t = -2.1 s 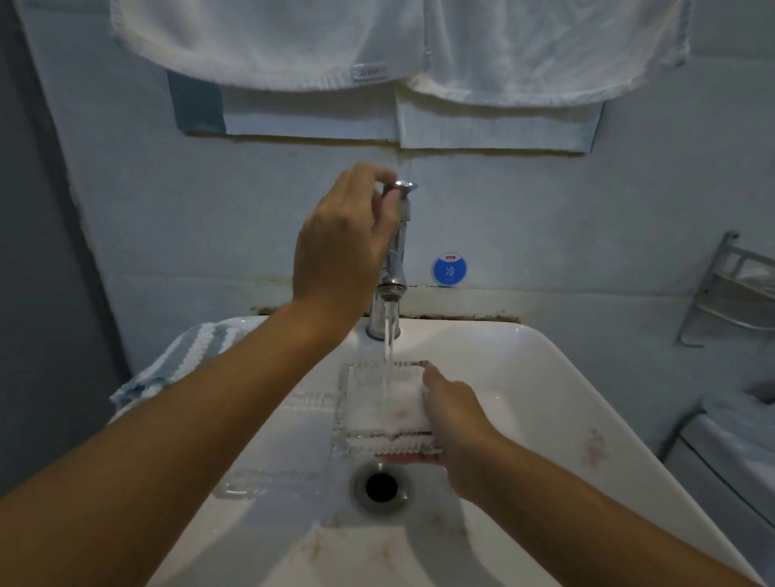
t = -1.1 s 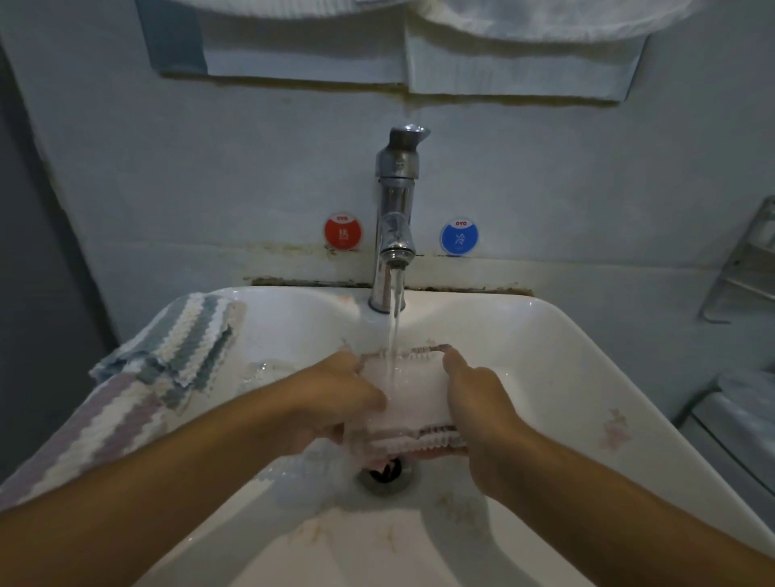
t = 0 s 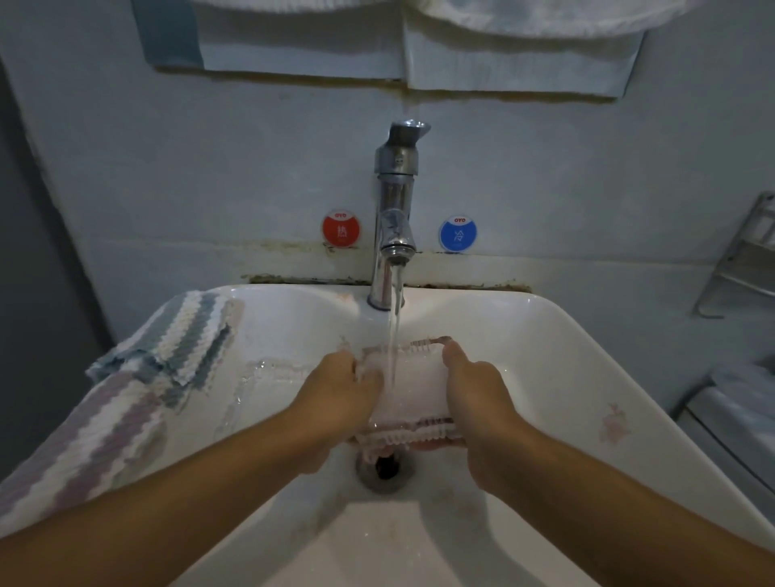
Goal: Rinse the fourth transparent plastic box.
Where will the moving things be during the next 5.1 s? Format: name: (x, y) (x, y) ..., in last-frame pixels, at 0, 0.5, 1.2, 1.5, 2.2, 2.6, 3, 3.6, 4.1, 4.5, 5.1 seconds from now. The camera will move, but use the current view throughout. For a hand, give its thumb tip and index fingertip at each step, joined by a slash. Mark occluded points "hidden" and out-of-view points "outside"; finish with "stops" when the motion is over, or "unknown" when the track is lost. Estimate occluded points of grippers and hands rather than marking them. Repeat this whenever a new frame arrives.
transparent ribbed plastic box: (406, 395) (405, 394) (394, 384) (399, 378) (414, 376) (419, 396) (423, 400) (411, 378) (416, 375) (402, 368) (403, 377)
left hand: (379, 362)/(379, 373) (393, 393)/(396, 395) (376, 402)/(396, 383) (380, 393)/(392, 382) (378, 366)/(391, 393) (397, 385)/(393, 418) (409, 422)/(408, 425) (381, 370)/(392, 390) (405, 388)/(413, 374) (408, 399)/(404, 354) (375, 391)/(394, 359)
right hand: (453, 345)/(434, 367) (453, 342)/(432, 366) (389, 410)/(395, 361) (404, 402)/(388, 368) (442, 356)/(434, 362) (441, 370)/(436, 359) (439, 369)/(435, 364) (441, 355)/(435, 358) (445, 355)/(436, 354) (395, 391)/(409, 355) (381, 399)/(381, 381)

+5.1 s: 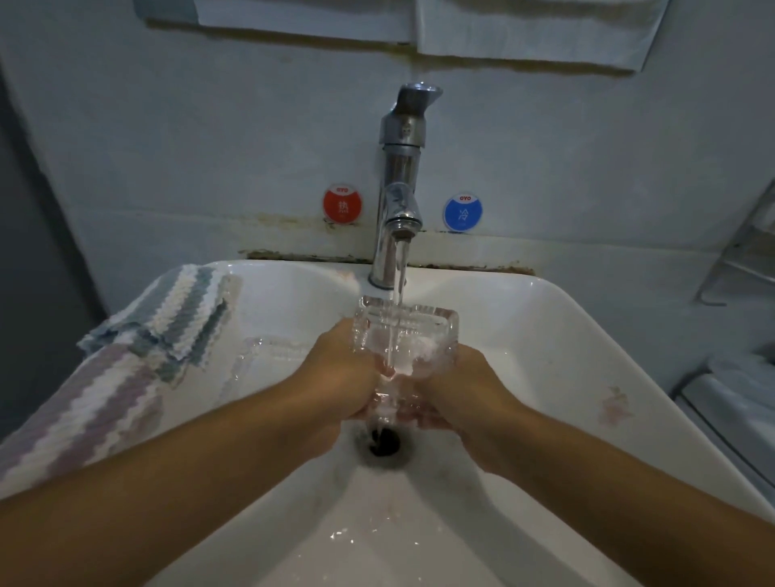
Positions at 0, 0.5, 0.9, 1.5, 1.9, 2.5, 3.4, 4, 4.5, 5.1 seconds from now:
transparent ribbed plastic box: (404, 356) (389, 355) (387, 358) (382, 359) (370, 374) (369, 380) (371, 378) (386, 370) (387, 365) (390, 349)
left hand: (375, 369)/(395, 338) (353, 318)/(352, 326) (355, 315)/(353, 330) (355, 312)/(351, 330) (369, 318)/(361, 330) (371, 328)/(358, 343) (373, 320)/(357, 341) (369, 313)/(356, 333) (363, 310)/(357, 331) (360, 347)/(361, 348)
right hand: (382, 377)/(382, 360) (373, 383)/(361, 374) (390, 364)/(373, 355) (402, 371)/(381, 362) (379, 382)/(384, 378) (392, 383)/(384, 392) (397, 376)/(381, 385) (389, 407)/(381, 371) (388, 391)/(378, 359) (401, 380)/(381, 365)

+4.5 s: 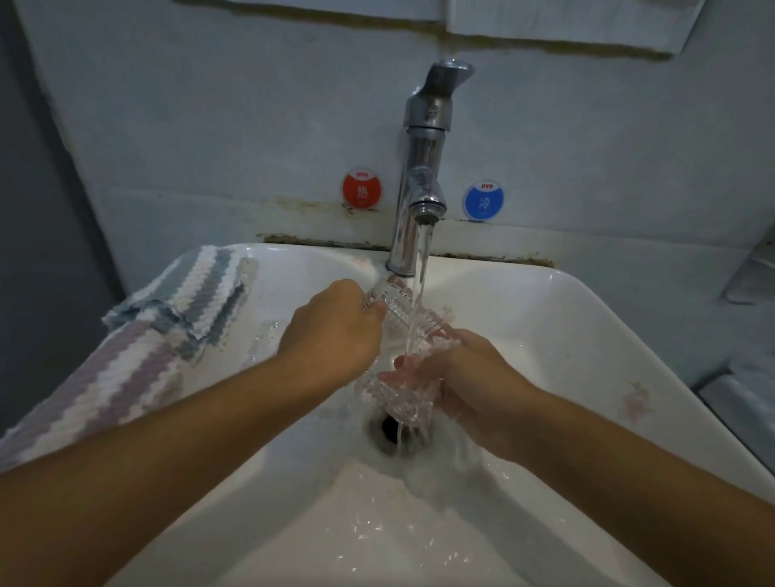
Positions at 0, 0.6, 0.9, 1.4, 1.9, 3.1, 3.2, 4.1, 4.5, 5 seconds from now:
transparent ribbed plastic box: (403, 352) (407, 336) (432, 351) (426, 350) (435, 356) (429, 366) (427, 365) (427, 334) (428, 337) (418, 343)
left hand: (381, 296)/(374, 317) (377, 333)/(378, 335) (414, 362)/(413, 358) (399, 345)/(397, 340) (414, 355)/(419, 367) (410, 359)/(429, 356) (403, 361)/(419, 367) (409, 330)/(417, 353) (445, 382)/(439, 380) (387, 378)/(414, 352)
right hand: (404, 377)/(394, 345) (417, 367)/(397, 352) (449, 330)/(440, 355) (456, 347)/(442, 353) (461, 342)/(456, 336) (457, 342)/(452, 344) (452, 338)/(447, 343) (457, 305)/(454, 321) (457, 311)/(450, 325) (420, 366)/(415, 327)

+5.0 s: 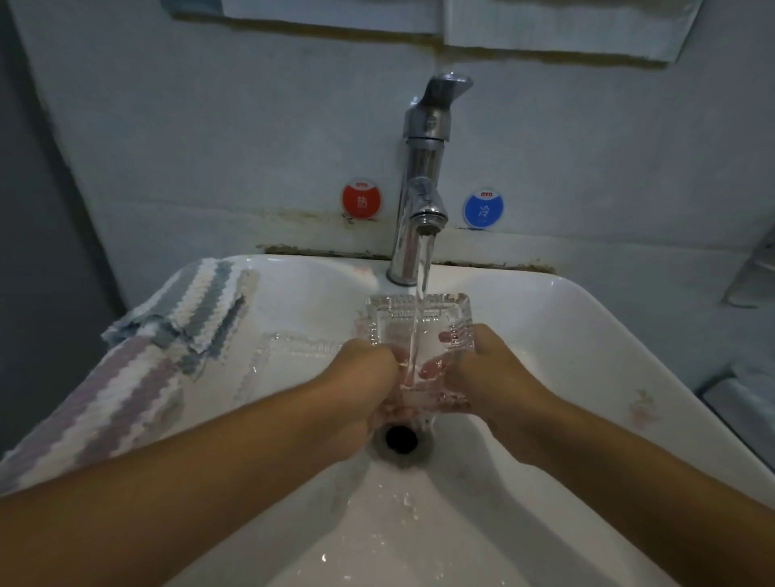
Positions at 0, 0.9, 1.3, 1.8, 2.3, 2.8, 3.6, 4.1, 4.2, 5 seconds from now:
transparent ribbed plastic box: (420, 353) (428, 350) (419, 378) (421, 411) (411, 417) (405, 405) (407, 409) (423, 416) (424, 426) (438, 427)
left hand: (390, 389)/(417, 362) (391, 317)/(395, 345) (388, 359)/(386, 374) (393, 387)/(385, 393) (381, 377)/(375, 383) (379, 377)/(369, 383) (377, 375)/(371, 380) (424, 363)/(413, 369) (431, 359)/(414, 378) (420, 370)/(414, 391)
right hand: (423, 377)/(417, 337) (445, 327)/(439, 323) (433, 357)/(424, 357) (433, 379)/(419, 375) (433, 389)/(396, 358) (421, 380)/(388, 342) (454, 401)/(421, 394) (420, 351)/(436, 388) (418, 353)/(440, 392) (421, 367)/(453, 397)

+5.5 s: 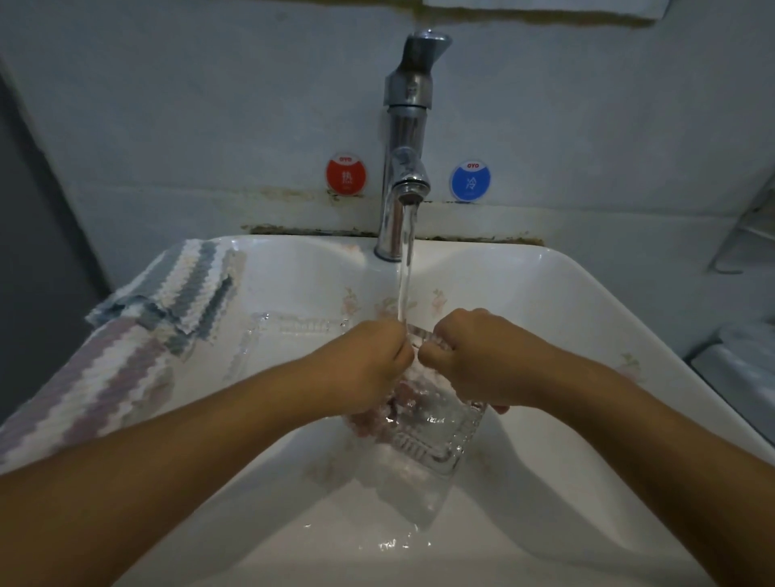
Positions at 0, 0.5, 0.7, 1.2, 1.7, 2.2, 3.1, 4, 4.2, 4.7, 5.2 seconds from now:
transparent ribbed plastic box: (426, 399) (430, 375) (440, 371) (439, 370) (427, 380) (428, 381) (430, 342) (422, 321) (424, 322) (423, 311) (416, 312)
left hand: (399, 349)/(397, 368) (414, 327)/(405, 353) (403, 376)/(429, 350) (403, 375)/(427, 380) (421, 327)/(386, 364) (403, 344)/(382, 363) (400, 351)/(410, 355) (445, 379)/(453, 372) (440, 381)/(452, 368) (431, 365)/(431, 351) (401, 320)/(420, 330)
right hand: (416, 342)/(442, 365) (427, 320)/(451, 342) (435, 319)/(463, 341) (440, 316)/(463, 340) (423, 328)/(449, 349) (431, 331)/(450, 351) (451, 292)/(476, 323) (458, 272)/(478, 311) (461, 273)/(475, 312) (454, 274)/(464, 302) (450, 277)/(453, 300)

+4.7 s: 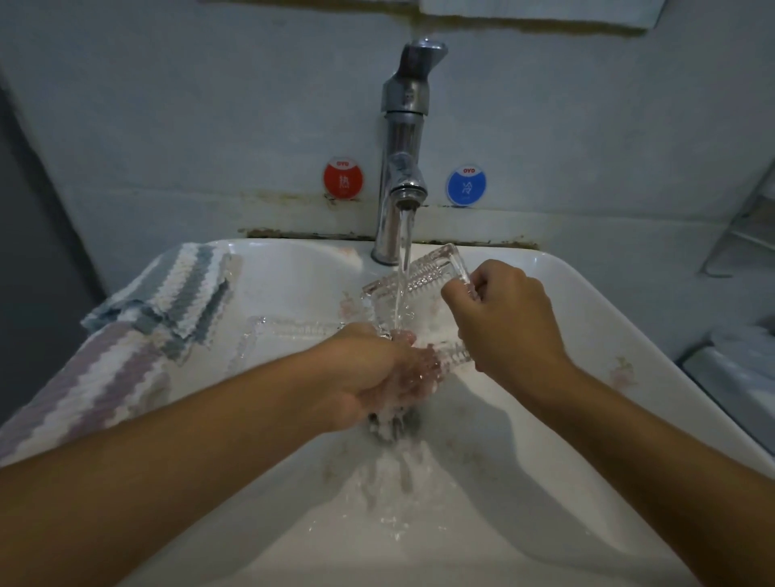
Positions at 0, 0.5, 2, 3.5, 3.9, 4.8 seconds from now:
transparent ribbed plastic box: (420, 315) (413, 316) (393, 326) (398, 335) (389, 334) (402, 347)
left hand: (427, 369)/(428, 354) (398, 324)/(416, 334) (345, 275)/(391, 324) (392, 263)/(374, 313) (368, 305)/(363, 320) (370, 325)/(372, 338)
right hand: (450, 278)/(461, 306) (447, 281)/(449, 304) (428, 332)/(420, 327) (418, 368)/(402, 373) (395, 369)/(402, 399) (421, 327)/(427, 366)

